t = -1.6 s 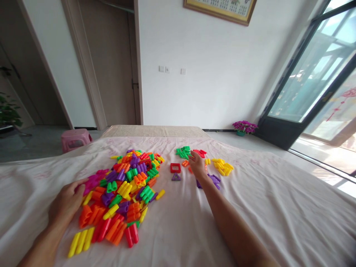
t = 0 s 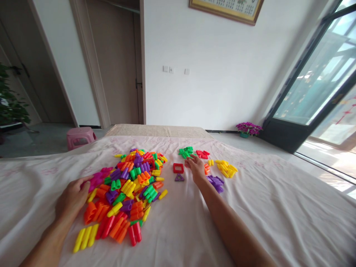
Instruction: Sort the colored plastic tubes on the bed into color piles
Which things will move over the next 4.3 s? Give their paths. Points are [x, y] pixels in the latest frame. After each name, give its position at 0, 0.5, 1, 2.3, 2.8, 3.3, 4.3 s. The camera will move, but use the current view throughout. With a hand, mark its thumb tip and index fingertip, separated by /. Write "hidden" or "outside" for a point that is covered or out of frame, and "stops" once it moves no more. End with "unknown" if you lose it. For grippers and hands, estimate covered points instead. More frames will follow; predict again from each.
short yellow tube piece: [156, 173] [156, 173] [175, 164] hidden hidden hidden hidden
right hand: [187, 159]/[188, 156] [165, 179]/[160, 176] [178, 166]/[174, 164] [198, 160]/[195, 161] unknown

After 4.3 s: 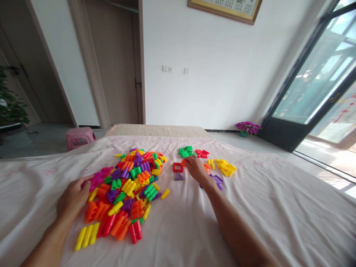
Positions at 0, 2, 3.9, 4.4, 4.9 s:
single yellow tube: [165, 194] [214, 163] hidden hidden hidden
green triple tube block: [150, 192] [150, 192] [150, 192] [149, 194] [169, 171]
right hand: [186, 163]/[184, 164] [218, 164]/[216, 162] [209, 159]/[205, 156] [153, 203]/[148, 186] [168, 178]/[169, 167]

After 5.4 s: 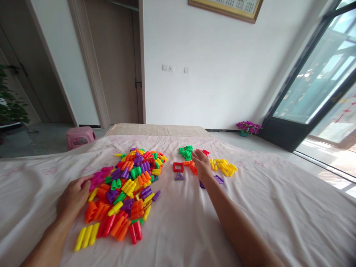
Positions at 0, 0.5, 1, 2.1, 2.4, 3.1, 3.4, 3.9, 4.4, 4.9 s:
purple tube block: [146, 193] [146, 193] [147, 195] [217, 176] hidden hidden hidden hidden hidden hidden
bunch of purple tubes: [215, 180] [215, 180] [215, 180] [208, 182] [206, 183] [206, 183] [206, 183] [207, 182] [214, 188] [214, 188]
orange tube block: hidden hidden [146, 194] [146, 194] [146, 194] [146, 194] [146, 194] [146, 194] [145, 194] [178, 167]
left hand: [88, 180]/[92, 179] [88, 180]/[92, 178] [88, 180]/[92, 178] [100, 180]/[103, 173] [100, 180]/[103, 174] [101, 179]/[103, 173] stops
right hand: [192, 156]/[195, 149] [159, 189]/[154, 184] [153, 199]/[152, 193] [214, 172]/[211, 171] [202, 176]/[203, 174] [203, 183]/[203, 178] [202, 182]/[204, 178] [201, 177]/[200, 175] [147, 197]/[152, 194] [182, 165]/[180, 165]

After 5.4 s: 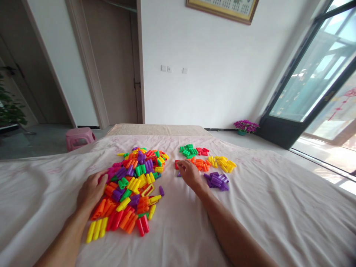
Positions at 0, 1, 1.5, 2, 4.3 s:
single purple tube: [161, 191] [171, 177] hidden hidden hidden
right hand: [180, 167]/[176, 165] [172, 177]/[170, 178] [201, 170]/[200, 174] [181, 176]/[176, 175] [193, 160]/[190, 157]

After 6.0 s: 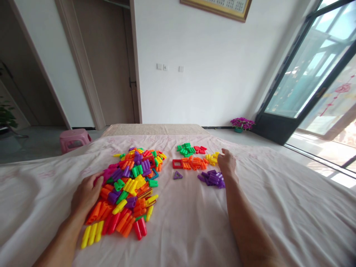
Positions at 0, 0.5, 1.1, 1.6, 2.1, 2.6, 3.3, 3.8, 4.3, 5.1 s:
heap of mixed colored tubes: [126, 190] [126, 190] [130, 185] [133, 179] [136, 178] [132, 180] stops
green double tube block: [154, 183] [154, 183] [158, 177] [161, 175] [172, 163] [187, 147] hidden hidden hidden hidden
small yellow tube: hidden hidden hidden hidden hidden [161, 154] [162, 156] [175, 152] [214, 148] hidden
right hand: [221, 155]/[221, 149] [160, 183]/[153, 176] [161, 181]/[157, 176] [164, 179]/[160, 174] [174, 165]/[171, 162] [188, 148]/[186, 143] [164, 164]/[159, 159] [177, 151]/[174, 148] [215, 150]/[215, 145] [179, 163]/[175, 161]

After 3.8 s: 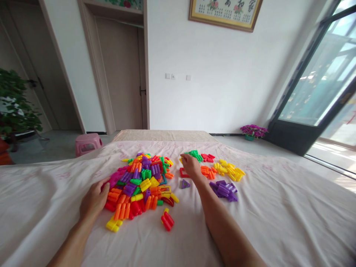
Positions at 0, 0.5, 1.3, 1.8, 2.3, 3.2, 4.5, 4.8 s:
small yellow tube: [181, 159] [222, 157] hidden hidden hidden hidden hidden hidden
orange double tube block: [169, 176] [169, 176] [169, 176] [169, 176] [169, 175] [193, 174] hidden hidden
yellow bullet-shaped tube: hidden hidden hidden hidden hidden [170, 163] [169, 165] [151, 179]
single red tube: hidden hidden hidden hidden hidden hidden [162, 168] [143, 185]
left hand: [107, 183]/[109, 179] [107, 185]/[110, 180] [107, 183]/[108, 180] [107, 183]/[109, 180] [107, 183]/[109, 180] [108, 184]/[109, 179] [118, 180]/[118, 171] [137, 187]/[138, 180]
right hand: [184, 159]/[180, 156] [223, 159]/[224, 153] [186, 171]/[182, 169] [193, 167]/[189, 166] [169, 175]/[171, 174] [190, 163]/[187, 162] [166, 170]/[167, 170] [151, 185]/[151, 183]

